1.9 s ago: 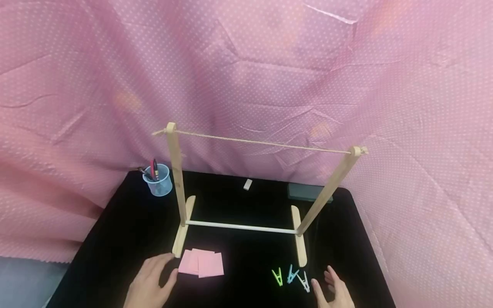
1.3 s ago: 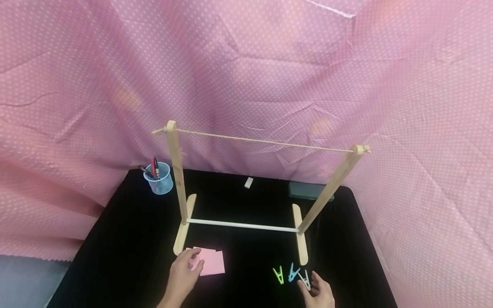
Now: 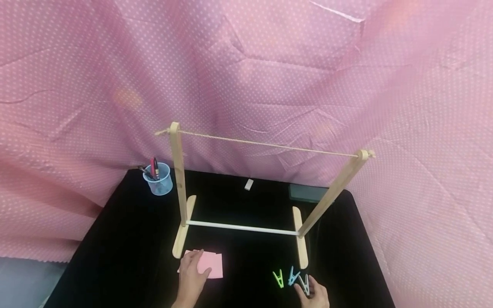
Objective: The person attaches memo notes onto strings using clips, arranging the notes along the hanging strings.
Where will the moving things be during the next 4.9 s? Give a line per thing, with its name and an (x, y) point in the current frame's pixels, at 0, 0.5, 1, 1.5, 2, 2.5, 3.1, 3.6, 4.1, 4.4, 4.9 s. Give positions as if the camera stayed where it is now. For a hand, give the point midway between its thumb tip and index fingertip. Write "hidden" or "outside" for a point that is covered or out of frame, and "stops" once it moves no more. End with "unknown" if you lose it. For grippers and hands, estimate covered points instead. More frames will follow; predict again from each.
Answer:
pink memo note: (211, 266) (212, 265) (212, 266) (212, 265) (212, 266) (212, 265) (208, 262) (204, 244) (206, 222) (211, 208) (215, 186)
gray clothespin: (305, 285) (305, 285) (304, 286) (305, 286) (305, 286) (306, 286) (306, 287) (308, 282) (311, 274) (308, 262) (303, 245)
left hand: (204, 260) (205, 259) (207, 259) (208, 261) (208, 262) (204, 257) (203, 254) (197, 234) (198, 211) (204, 197) (205, 174)
right hand: (299, 280) (300, 280) (300, 280) (301, 279) (301, 280) (302, 279) (301, 281) (304, 277) (306, 268) (304, 256) (298, 242)

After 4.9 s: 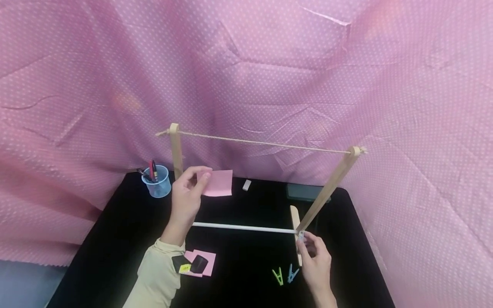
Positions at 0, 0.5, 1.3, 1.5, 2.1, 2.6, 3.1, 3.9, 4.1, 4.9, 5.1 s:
pink memo note: (218, 183) (216, 173) (215, 162) (215, 159) stops
gray clothespin: (302, 237) (295, 213) (264, 170) (247, 149) (222, 125) (213, 126) (212, 132) (213, 135) stops
left hand: (207, 173) (204, 159) (202, 148) (202, 145) (197, 142) (197, 143) (196, 144) (199, 144) (198, 145) (203, 156) (204, 172)
right hand: (297, 235) (290, 213) (259, 165) (243, 145) (216, 120) (207, 120) (207, 127) (208, 132) (206, 133) (227, 129) (249, 138)

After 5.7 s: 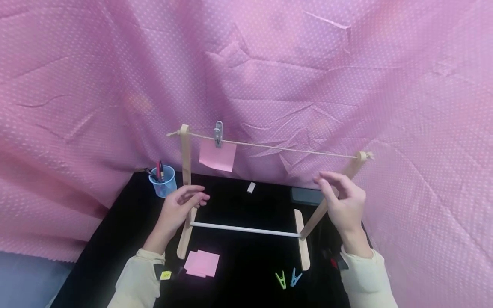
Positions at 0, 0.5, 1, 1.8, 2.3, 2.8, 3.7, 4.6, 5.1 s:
pink memo note: (206, 264) (206, 264) (206, 264) (206, 264) (206, 264) (208, 249) (211, 254) (213, 247) (215, 244)
blue clothespin: (295, 278) (295, 278) (295, 278) (295, 278) (295, 278) (290, 261) (296, 260) (300, 259) (301, 255)
left hand: (200, 192) (194, 210) (193, 235) (194, 242) (197, 244) (199, 243) (201, 245) (203, 240) (205, 238)
right hand: (316, 177) (316, 218) (301, 251) (299, 258) (296, 258) (291, 257) (292, 255) (298, 255) (299, 250)

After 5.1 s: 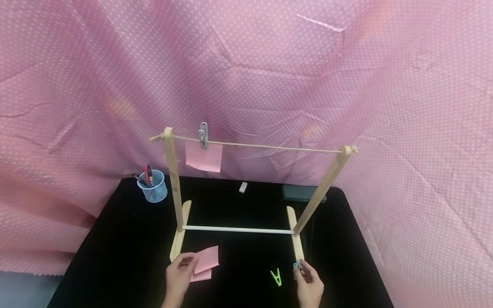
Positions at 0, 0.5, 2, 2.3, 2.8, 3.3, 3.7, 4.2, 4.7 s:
pink memo note: (206, 259) (221, 251) (253, 189) (248, 178) (249, 174) (247, 170) (245, 166) stops
blue clothespin: (297, 269) (300, 261) (287, 202) (275, 181) (267, 156) (262, 141) (256, 138) (252, 141) (250, 144)
left hand: (194, 255) (207, 246) (237, 185) (230, 172) (230, 168) (230, 161) (227, 157) (224, 154) (224, 152)
right hand: (294, 264) (298, 254) (287, 202) (272, 177) (262, 154) (260, 140) (253, 136) (248, 139) (247, 143)

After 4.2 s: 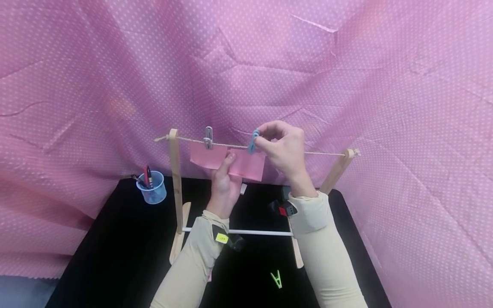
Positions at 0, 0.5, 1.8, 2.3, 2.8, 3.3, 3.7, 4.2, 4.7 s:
blue clothespin: (253, 141) (252, 145) (250, 153) (246, 141) stops
left hand: (228, 152) (228, 150) (237, 181) (219, 203) (187, 219) (180, 246) (178, 260) (180, 267) (180, 269)
right hand: (253, 135) (252, 139) (265, 159) (288, 156) (300, 182) (288, 223) (287, 249) (285, 264) (282, 270)

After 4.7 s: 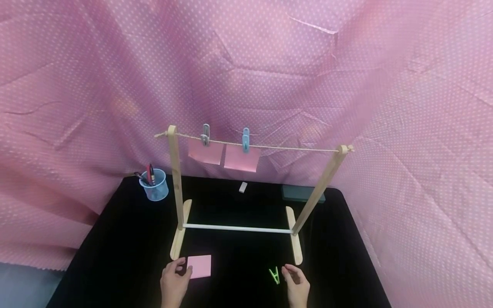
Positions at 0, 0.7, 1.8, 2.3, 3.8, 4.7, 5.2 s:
pink memo note: (200, 266) (199, 266) (199, 266) (199, 266) (230, 247) (274, 189) (285, 175)
green clothespin: (275, 275) (275, 272) (275, 273) (277, 272) (288, 257) (310, 208) (316, 172)
left hand: (183, 262) (189, 263) (191, 263) (189, 264) (219, 239) (260, 181) (271, 168)
right hand: (281, 266) (273, 266) (270, 268) (270, 268) (282, 256) (300, 209) (304, 173)

